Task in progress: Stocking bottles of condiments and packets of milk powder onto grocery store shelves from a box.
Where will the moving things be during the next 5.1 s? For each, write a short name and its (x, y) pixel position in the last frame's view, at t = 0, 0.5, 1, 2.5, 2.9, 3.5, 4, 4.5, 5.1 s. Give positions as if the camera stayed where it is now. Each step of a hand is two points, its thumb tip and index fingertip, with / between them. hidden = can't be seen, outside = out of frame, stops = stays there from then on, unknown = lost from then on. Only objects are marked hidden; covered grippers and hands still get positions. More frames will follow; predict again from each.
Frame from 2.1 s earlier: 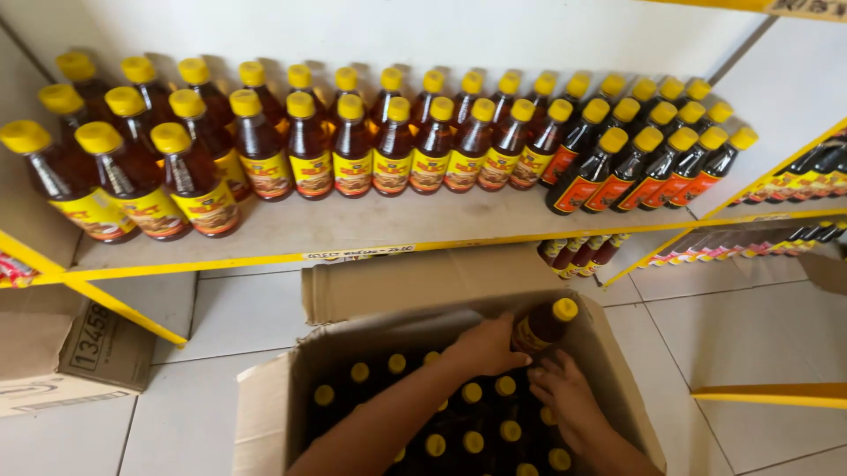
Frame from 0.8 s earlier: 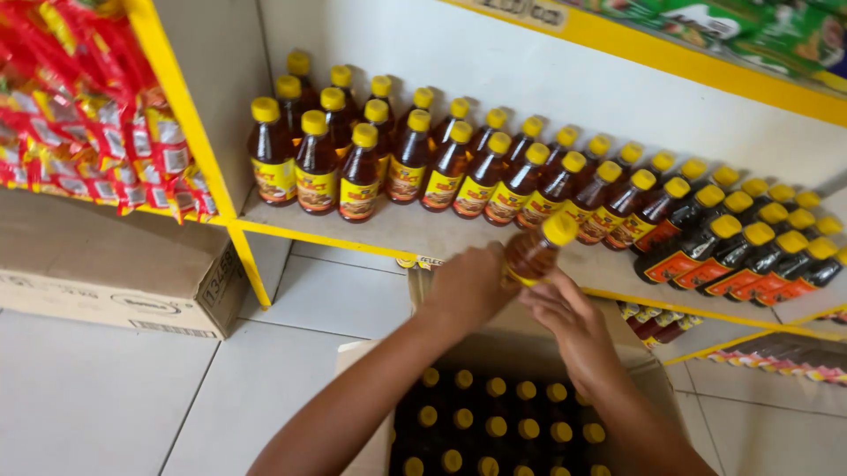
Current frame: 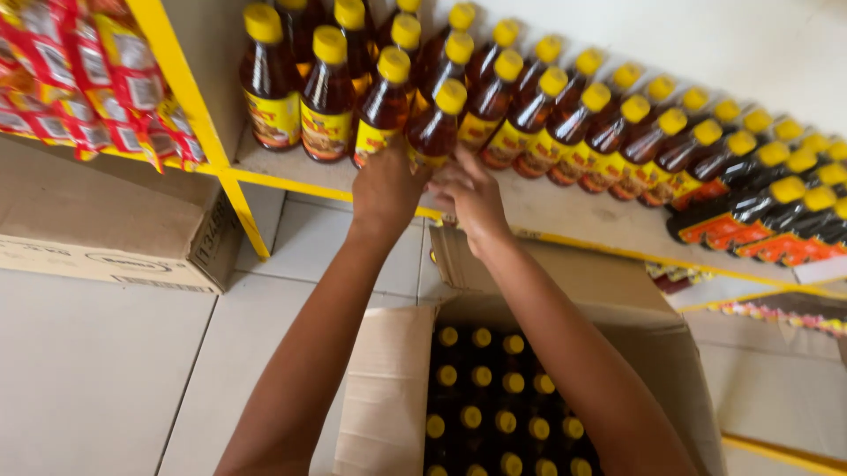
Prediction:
amber sauce bottle with yellow label: hidden hidden hidden (518, 390) (604, 320) (503, 194) (478, 160) (472, 139) (479, 142)
left hand: (430, 175)/(406, 152) (428, 172)/(409, 155) (453, 228)/(427, 206) (505, 389)/(480, 363) (623, 305)/(597, 258) (517, 174)/(506, 137) (460, 199)/(448, 194) (457, 199)/(450, 169) (509, 293)/(496, 283)
right hand: (445, 185)/(455, 145) (445, 179)/(451, 143) (486, 262)/(485, 222) (507, 421)/(492, 360) (565, 343)/(578, 267) (480, 206)/(518, 152) (465, 196)/(491, 175) (468, 208)/(482, 171) (522, 293)/(519, 270)

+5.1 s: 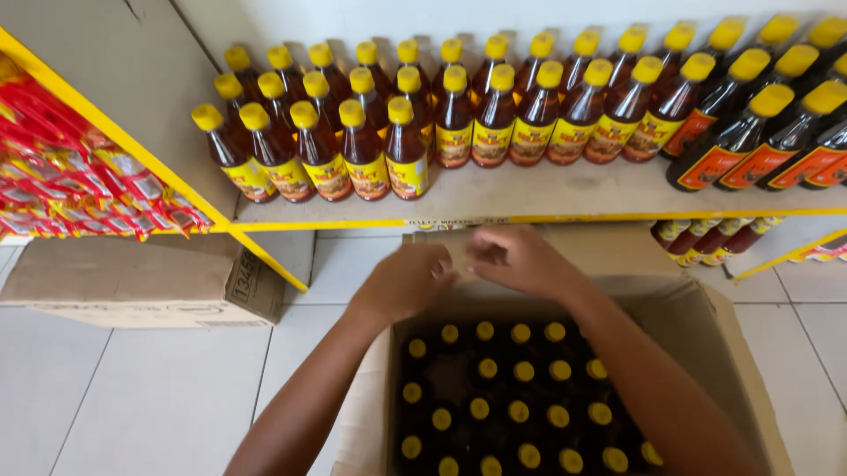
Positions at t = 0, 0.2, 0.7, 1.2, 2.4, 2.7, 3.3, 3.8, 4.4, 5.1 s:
amber sauce bottle with yellow label: (487, 374) (487, 374) (496, 372) (497, 342) (461, 161) (453, 158) (449, 144) (441, 141) stops
left hand: (452, 271)/(445, 265) (487, 358)/(473, 338) (488, 385)/(480, 367) (503, 330)/(486, 318) (452, 165)/(439, 150) (451, 203)/(446, 199) (457, 200)/(454, 183) (463, 210)/(459, 186) (519, 380)/(508, 360) (527, 374)/(517, 354)
right hand: (470, 269)/(466, 248) (504, 361)/(500, 339) (496, 385)/(498, 366) (506, 336)/(502, 315) (459, 191)/(479, 140) (458, 193)/(476, 165) (465, 198)/(471, 164) (476, 205)/(476, 167) (541, 385)/(535, 362) (539, 369)/(537, 353)

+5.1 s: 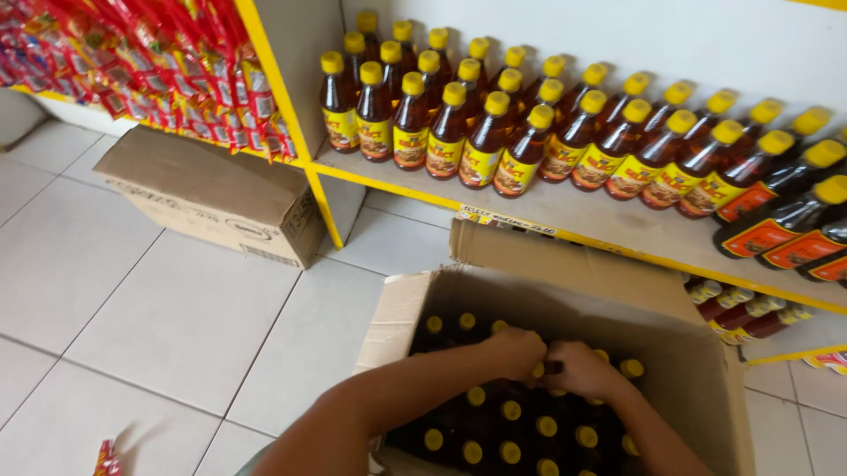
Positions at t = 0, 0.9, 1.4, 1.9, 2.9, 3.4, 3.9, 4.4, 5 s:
dark sauce bottle with orange label: (539, 373) (586, 192) (614, 198) (656, 206) (735, 192) (748, 190) (761, 211) stops
amber sauce bottle with yellow label: hidden hidden hidden hidden hidden hidden (576, 353) (507, 341) (515, 339)
left hand: (532, 384)/(526, 364) (620, 162)/(577, 155) (647, 172)/(607, 165) (687, 190)/(642, 177) (703, 223)/(685, 211) (708, 234)/(704, 216) (603, 295)/(595, 289) (494, 358)/(492, 336) (509, 336)/(499, 326)
right hand: (545, 382)/(547, 368) (564, 219)/(600, 177) (585, 216)/(626, 184) (625, 226)/(663, 199) (688, 241)/(734, 220) (689, 246)/(734, 226) (623, 293)/(621, 285) (512, 356)/(516, 345) (514, 353)/(517, 332)

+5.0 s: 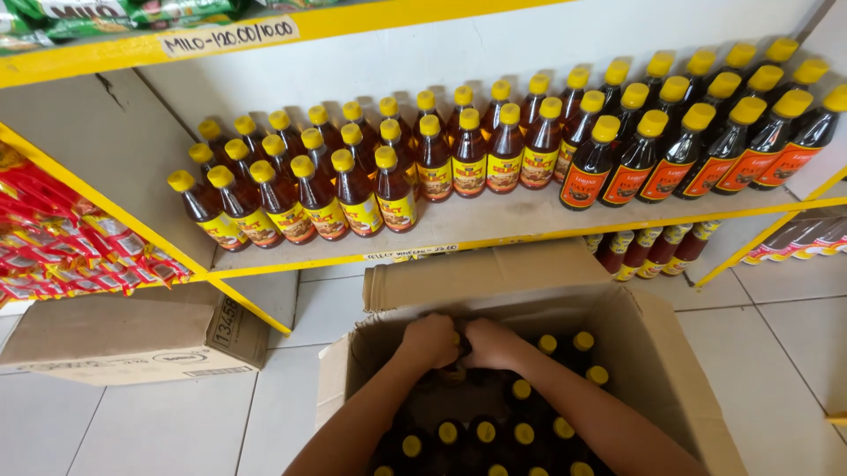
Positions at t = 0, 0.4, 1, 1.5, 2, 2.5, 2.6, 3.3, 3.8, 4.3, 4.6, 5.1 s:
amber sauce bottle with yellow label: (457, 352) (451, 323) (441, 203) (434, 187) (436, 180) stops
amber sauce bottle with yellow label: hidden hidden (427, 361) (427, 361) (427, 361) (427, 361) (427, 361) (441, 368) (443, 368) (468, 331) (485, 245) (475, 194)
left hand: (455, 350)/(444, 344) (462, 305)/(445, 293) (450, 176)/(428, 174) (440, 215)/(424, 214) (443, 219)/(437, 209) (444, 236)/(439, 218) (453, 262)/(453, 251) (435, 355)/(434, 355) (439, 365)/(437, 349) (476, 314)/(457, 298) (482, 233)/(473, 208) (465, 238)/(463, 213)
right hand: (465, 365)/(463, 342) (455, 331)/(452, 287) (434, 226)/(454, 186) (436, 219)/(455, 186) (444, 222)/(456, 192) (454, 251)/(458, 220) (466, 286)/(465, 275) (461, 390)/(464, 375) (443, 392)/(448, 367) (481, 355)/(471, 312) (480, 272)/(485, 229) (466, 209)/(492, 170)

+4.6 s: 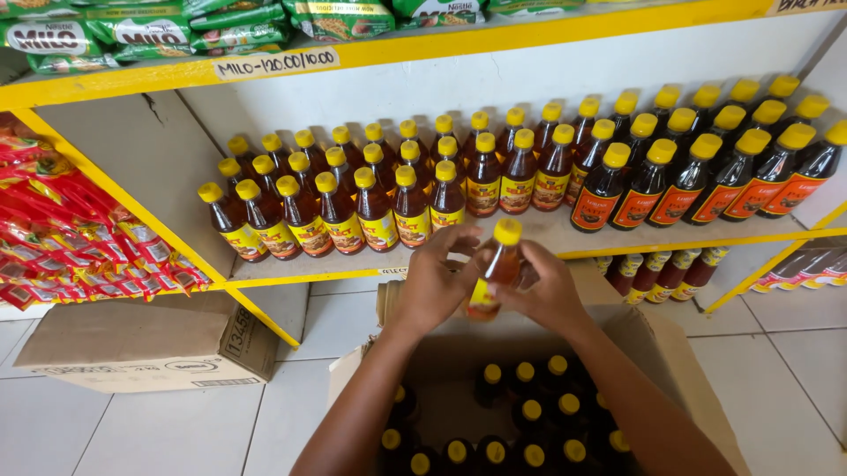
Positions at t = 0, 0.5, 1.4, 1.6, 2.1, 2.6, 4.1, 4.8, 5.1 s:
amber sauce bottle with yellow label: (494, 274) (484, 226) (486, 199) stops
amber sauce bottle with yellow label: hidden hidden (459, 457) (459, 457) (459, 457) (470, 454) (526, 218) (530, 203) (530, 199)
left hand: (492, 262)/(483, 238) (473, 267)/(471, 243) (480, 248)/(485, 226) (476, 262)/(477, 234) (472, 450)/(460, 432) outside/(468, 455) (536, 194)/(519, 176) (538, 177)/(520, 152) (537, 176)/(519, 146)
right hand: (488, 300)/(494, 258) (475, 239)/(500, 203) (491, 242)/(511, 205) (487, 260)/(516, 207) (496, 460)/(484, 425) outside/(475, 457) (510, 247)/(533, 221) (515, 246)/(539, 215) (509, 251)/(538, 219)

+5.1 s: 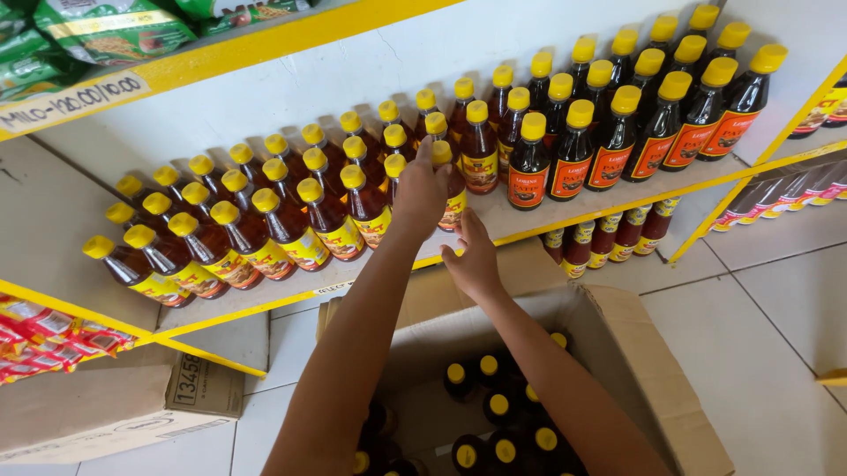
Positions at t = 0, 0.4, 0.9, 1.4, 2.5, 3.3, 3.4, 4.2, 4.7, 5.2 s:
amber sauce bottle with yellow label: hidden outside outside outside (485, 198) (489, 170) stops
left hand: (449, 165)/(426, 136) (392, 341)/(391, 342) outside outside/(391, 473) (492, 169)/(475, 156) (480, 147)/(481, 110) (485, 159)/(475, 108) (410, 340)/(409, 332) (435, 309)/(421, 284) (567, 282)/(554, 256)
right hand: (444, 245)/(468, 206) (412, 328)/(410, 310) outside/(402, 453) outside/(383, 451) (485, 232)/(502, 199) (473, 242)/(488, 198) (472, 242)/(487, 198) (698, 373)/(716, 340) outside outside

